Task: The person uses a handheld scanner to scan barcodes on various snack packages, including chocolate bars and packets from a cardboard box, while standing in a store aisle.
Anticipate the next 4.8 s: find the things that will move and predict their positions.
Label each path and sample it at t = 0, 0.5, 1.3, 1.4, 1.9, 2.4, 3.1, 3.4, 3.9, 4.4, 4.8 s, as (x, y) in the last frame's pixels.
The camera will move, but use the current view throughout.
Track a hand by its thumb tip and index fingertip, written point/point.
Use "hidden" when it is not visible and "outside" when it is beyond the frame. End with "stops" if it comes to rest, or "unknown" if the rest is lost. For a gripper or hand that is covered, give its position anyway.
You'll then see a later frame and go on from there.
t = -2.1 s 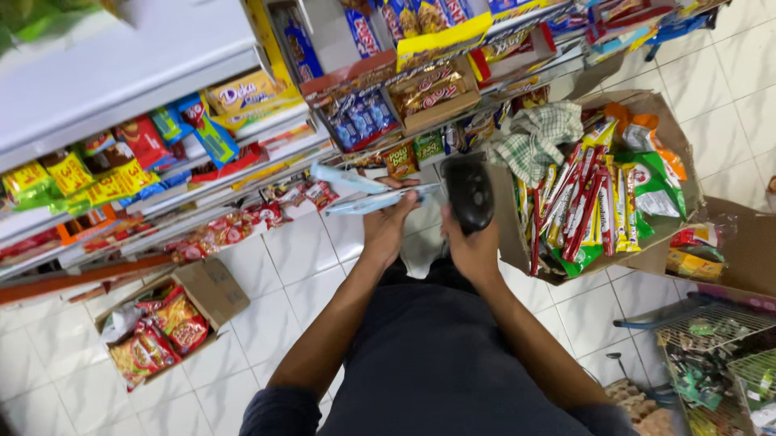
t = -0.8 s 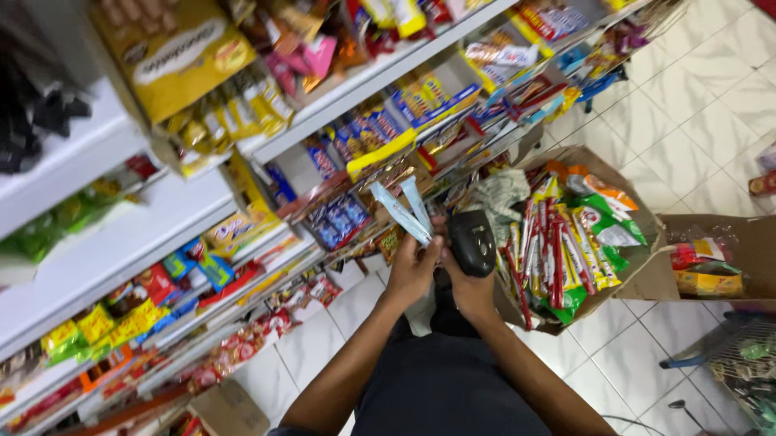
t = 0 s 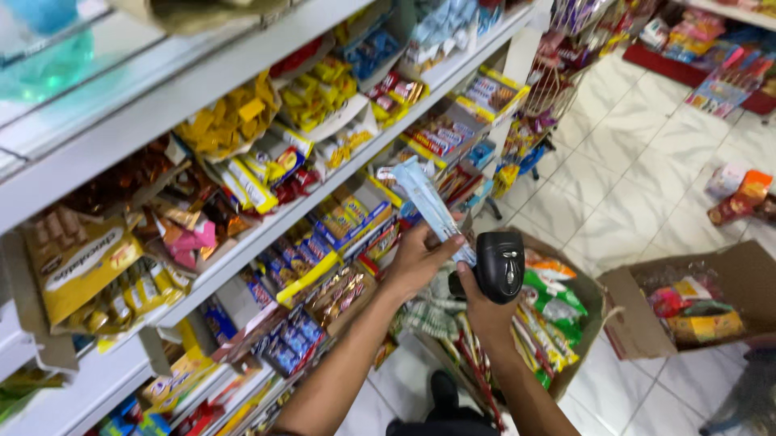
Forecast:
black handheld barcode scanner: (498, 265) (526, 181) (511, 94) (510, 76) (517, 73) (512, 69) (551, 238) (562, 323) (508, 359) (503, 355) (522, 348)
light blue snack stick packets: (432, 208) (473, 113) (458, 65) (457, 58) (452, 58) hidden hidden hidden hidden hidden hidden
left hand: (461, 240)/(461, 219) (496, 149)/(495, 134) (464, 76)/(470, 91) (466, 83)/(474, 86) (447, 80)/(443, 69) (427, 69)/(444, 71) (482, 247)/(486, 241) (477, 360)/(476, 349) (495, 390)/(492, 376) (494, 383)/(491, 378) (500, 374)/(499, 360)
right hand: (461, 266)/(473, 259) (492, 178)/(508, 170) (481, 98)/(495, 93) (480, 82)/(494, 82) (488, 74)/(496, 64) (495, 66)/(485, 66) (532, 251)/(527, 239) (545, 326)/(548, 320) (508, 379)/(519, 359) (517, 370)/(520, 351) (514, 367)/(531, 342)

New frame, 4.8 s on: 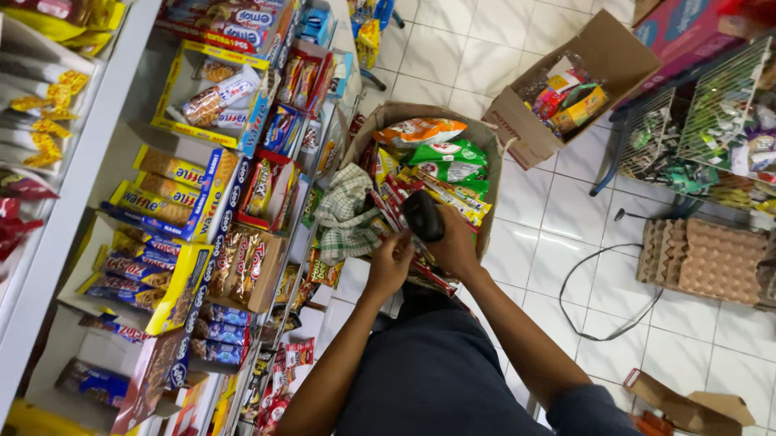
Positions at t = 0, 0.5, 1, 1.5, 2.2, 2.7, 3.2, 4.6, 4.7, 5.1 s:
black handheld barcode scanner: (423, 216) (408, 218) (391, 215) (383, 219) (371, 223) (382, 216) (373, 259) (353, 226) (348, 226) (314, 258)
red and white snack stick packets: (398, 222) (392, 243) (370, 258) (325, 263) (315, 282) (308, 281) (313, 278) (293, 302) (291, 306) (263, 349)
left hand: (413, 246)/(410, 232) (394, 248)/(396, 238) (374, 263)/(379, 249) (331, 256)/(325, 248) (338, 260)/(336, 252) (319, 262)/(318, 255) (320, 256)/(322, 252) (311, 281)/(308, 265) (310, 282)/(310, 270) (286, 321)/(276, 310)
right hand: (422, 237)/(429, 207) (399, 242)/(401, 226) (373, 241)/(376, 229) (372, 242)/(372, 228) (362, 256)/(361, 237) (370, 243)/(369, 230) (371, 285)/(374, 268) (342, 264)/(341, 244) (337, 263)/(335, 246) (311, 295)/(308, 275)

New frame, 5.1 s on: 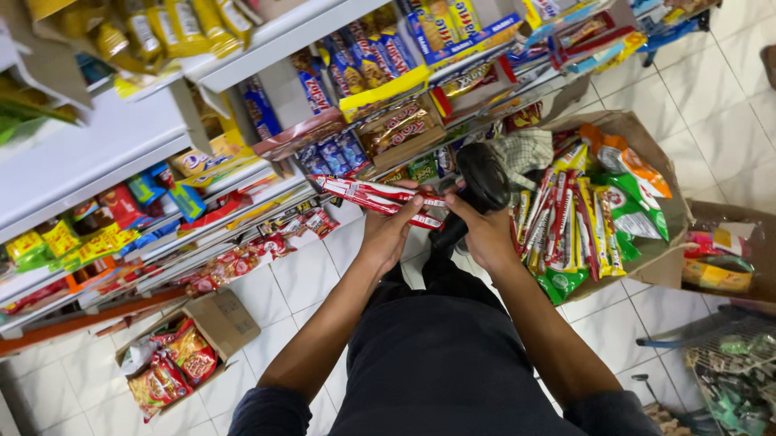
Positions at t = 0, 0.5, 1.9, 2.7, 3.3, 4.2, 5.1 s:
black handheld barcode scanner: (481, 177) (414, 223) (463, 202) (553, 145) (564, 118) (568, 37) (538, 50)
red and white snack stick packets: (380, 200) (327, 214) (376, 167) (490, 36) (477, 24) outside hidden
left hand: (417, 199)/(413, 184) (359, 199)/(352, 191) (408, 176)/(419, 171) (513, 40)/(536, 41) outside/(515, 2) outside (453, 27)/(484, 22)
right hand: (449, 200)/(461, 184) (395, 243)/(406, 229) (430, 221)/(440, 205) (506, 154)/(526, 128) (509, 126)/(525, 104) (514, 48)/(526, 13) (508, 77)/(506, 36)

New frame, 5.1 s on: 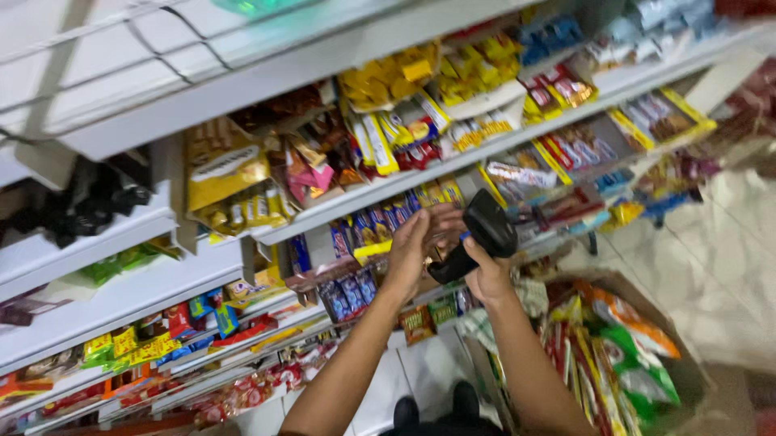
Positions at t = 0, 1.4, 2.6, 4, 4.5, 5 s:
black handheld barcode scanner: (487, 225) (565, 366) (492, 311) (371, 389) (353, 385) (349, 408)
red and white snack stick packets: hidden (532, 352) (445, 347) (305, 391) (293, 402) (263, 410)
green and white checkered cloth: (507, 312) (507, 312) (509, 301) (342, 378) (328, 377) (322, 419)
left hand: (424, 210)/(450, 206) (537, 364)/(540, 372) (456, 348)/(451, 342) (326, 394)/(324, 376) (307, 416)/(311, 394) (273, 418)/(272, 390)
right hand: (466, 242)/(466, 214) (549, 375)/(557, 367) (480, 327)/(480, 322) (347, 406)/(360, 382) (327, 399)/(339, 385) (328, 434)/(326, 415)

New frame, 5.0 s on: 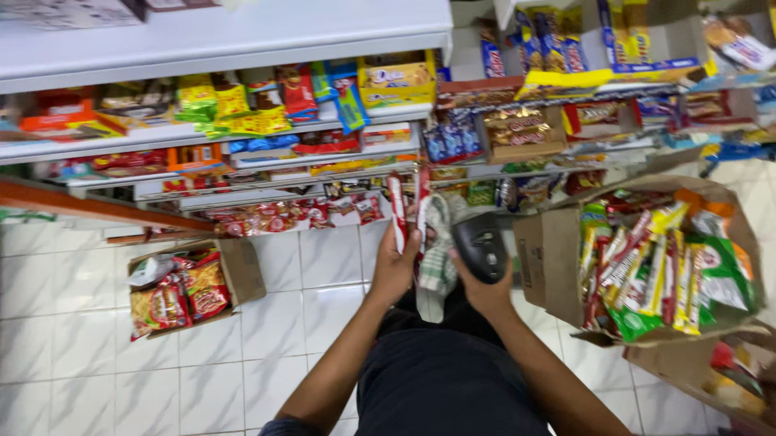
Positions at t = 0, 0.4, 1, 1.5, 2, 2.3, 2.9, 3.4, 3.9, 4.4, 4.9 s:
black handheld barcode scanner: (480, 247) (466, 249) (455, 250) (466, 241) (479, 250) (491, 277) (684, 262) (621, 199) (651, 221) (645, 207) (649, 214)
red and white snack stick packets: (409, 220) (407, 219) (401, 211) (402, 225) (433, 231) (454, 233) (554, 232) (575, 221) (605, 204) (591, 202) (594, 201)
green and white checkered cloth: (438, 252) (431, 240) (436, 232) (442, 213) (466, 224) (472, 265) (636, 232) (645, 212) (643, 205) (633, 205) (597, 198)
left hand: (420, 230)/(420, 206) (391, 226)/(415, 208) (423, 232)/(415, 204) (422, 249)/(423, 232) (449, 254)/(448, 240) (464, 247)/(470, 248) (560, 232)/(568, 237) (581, 222)/(586, 224) (613, 198)/(616, 203) (597, 192)/(602, 195) (597, 190)/(605, 195)
right hand: (449, 265)/(454, 247) (440, 264)/(459, 239) (438, 268)/(459, 229) (439, 250)/(453, 226) (460, 260)/(476, 237) (480, 291)/(497, 263) (650, 251)/(664, 250) (603, 204)/(604, 199) (627, 223)/(625, 223) (626, 210)/(629, 206) (632, 214)/(635, 210)

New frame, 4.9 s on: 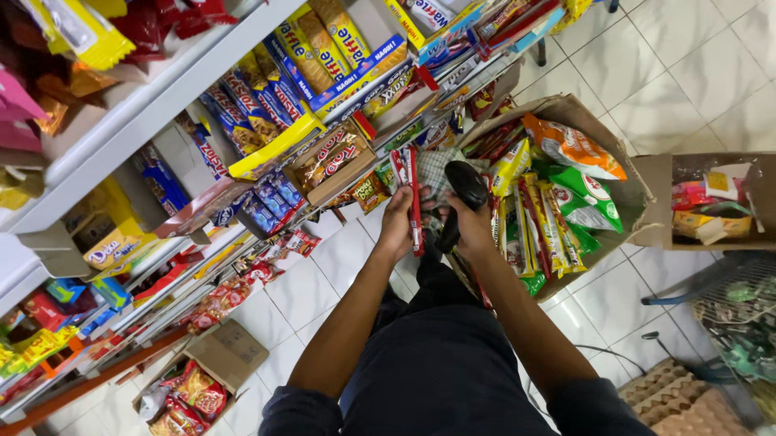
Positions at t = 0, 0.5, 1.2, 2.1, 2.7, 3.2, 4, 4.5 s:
black handheld barcode scanner: (466, 187) (451, 216) (329, 279) (274, 346) (274, 372) (275, 349) (259, 366) (267, 402)
red and white snack stick packets: (411, 199) (376, 242) (276, 338) (222, 400) (213, 404) (213, 405) (218, 388) (251, 367)
left hand: (406, 188)/(421, 185) (385, 248)/(389, 239) (304, 349)/(292, 313) (241, 392)/(224, 366) (232, 400)/(214, 370) (223, 395)/(171, 364) (190, 383)/(197, 341) (244, 352)/(246, 325)
right hand: (448, 197)/(453, 186) (427, 232)/(434, 211) (309, 305)/(313, 291) (266, 375)/(270, 355) (269, 406)/(281, 376) (268, 379)/(271, 358) (249, 393)/(249, 377) (268, 407)/(257, 382)

